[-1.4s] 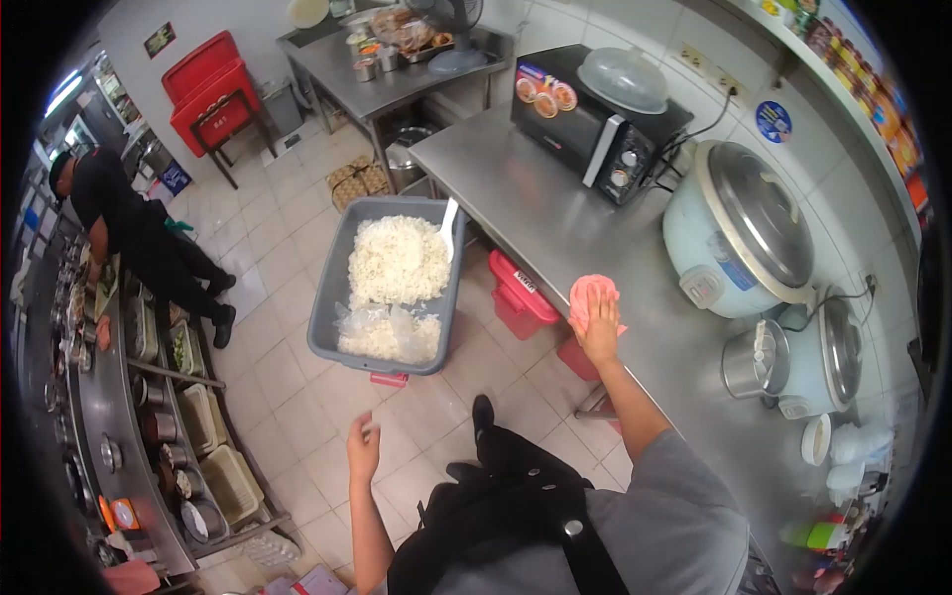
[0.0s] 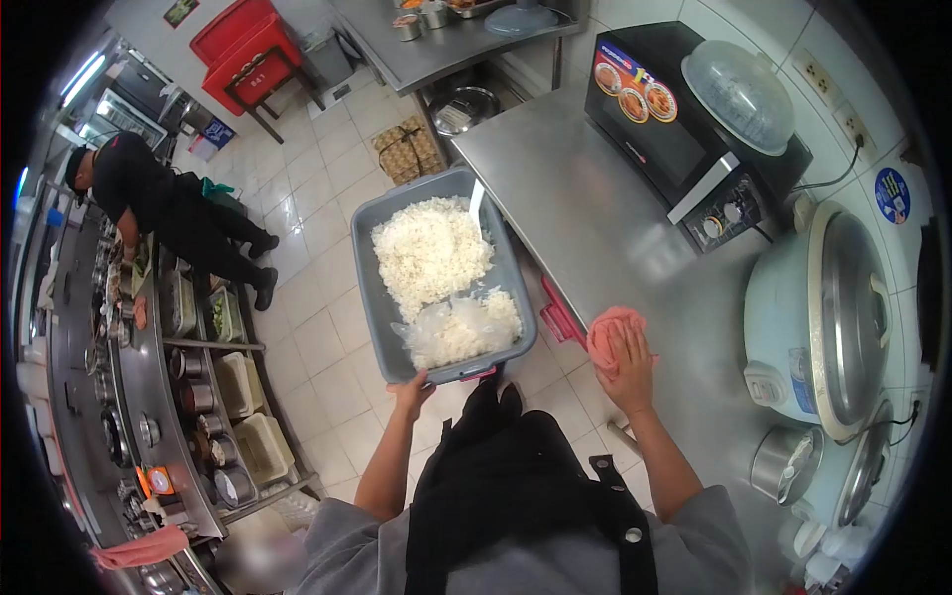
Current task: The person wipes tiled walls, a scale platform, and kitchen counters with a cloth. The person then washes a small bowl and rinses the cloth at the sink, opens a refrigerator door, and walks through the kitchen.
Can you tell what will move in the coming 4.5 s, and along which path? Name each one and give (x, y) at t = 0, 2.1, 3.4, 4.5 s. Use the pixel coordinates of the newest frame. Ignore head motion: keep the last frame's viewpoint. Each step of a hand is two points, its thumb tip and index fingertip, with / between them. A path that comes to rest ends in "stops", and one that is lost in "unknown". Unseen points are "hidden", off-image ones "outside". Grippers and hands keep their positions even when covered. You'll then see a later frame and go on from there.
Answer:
pink cloth: (614, 336) hidden (204, 133) (177, 154)
grey plastic tub of rice: (442, 278) (425, 225) hidden hidden
left hand: (424, 366)/(403, 371) (239, 272)/(241, 274) (199, 130)/(200, 134) (176, 151)/(179, 154)
right hand: (605, 361)/(614, 322) (313, 202)/(316, 206) (218, 113)/(222, 115) (186, 129)/(190, 130)

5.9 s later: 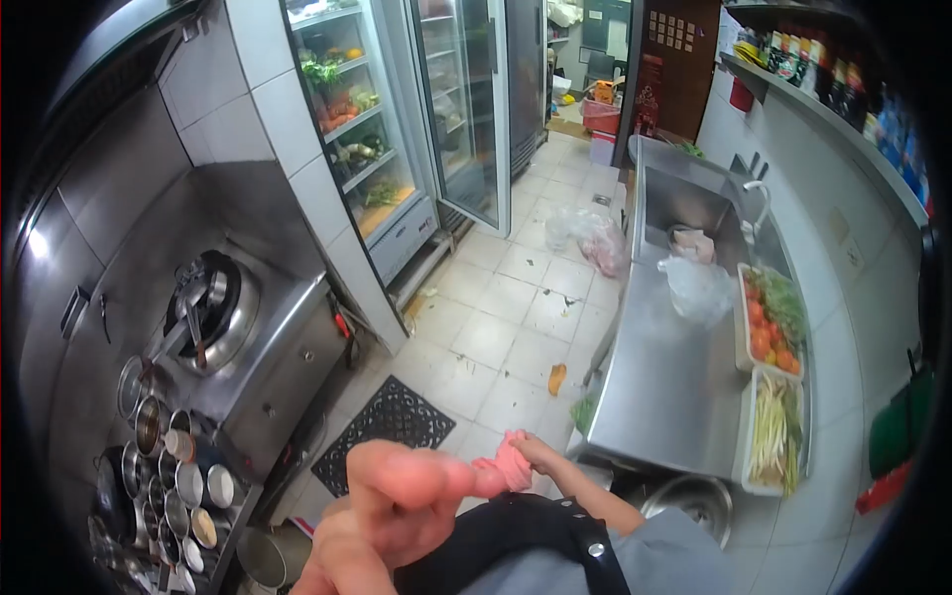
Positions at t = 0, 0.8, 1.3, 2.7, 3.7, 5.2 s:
pink cloth: (506, 467) (569, 276) (585, 238) (593, 158) (662, 148) (652, 235)
glass refrigerator door: (464, 112) (464, 112) (483, 74) (478, 78) (484, 98) hidden
left hand: outside (504, 84)/(503, 76) (490, 70)/(487, 67) (501, 44)/(494, 42) (527, 120)/(523, 117) (556, 170)/(558, 173)
right hand: (508, 433)/(510, 435) (575, 268)/(570, 270) (587, 231)/(585, 236) (594, 155)/(598, 158) (662, 150)/(667, 148) (656, 236)/(669, 238)

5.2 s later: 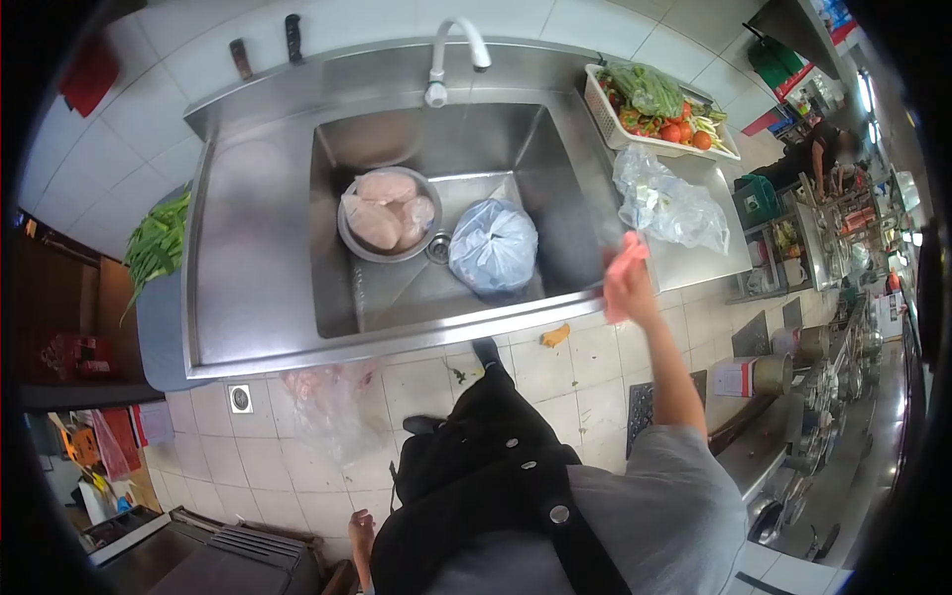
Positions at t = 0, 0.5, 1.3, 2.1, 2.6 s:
pink cloth: (622, 277) (588, 177) (621, 182) (667, 256) (747, 229)
clear plastic bag: (669, 204) (669, 204) (667, 213) (746, 382) (732, 392)
left hand: (369, 509)/(365, 503) (434, 440)/(431, 438) (611, 201)/(604, 180) (668, 258)/(666, 241) (745, 240)/(748, 231)
right hand: (617, 270)/(624, 246) (582, 177)/(588, 159) (643, 215)/(640, 192) (756, 369)/(754, 365) (735, 386)/(731, 388)

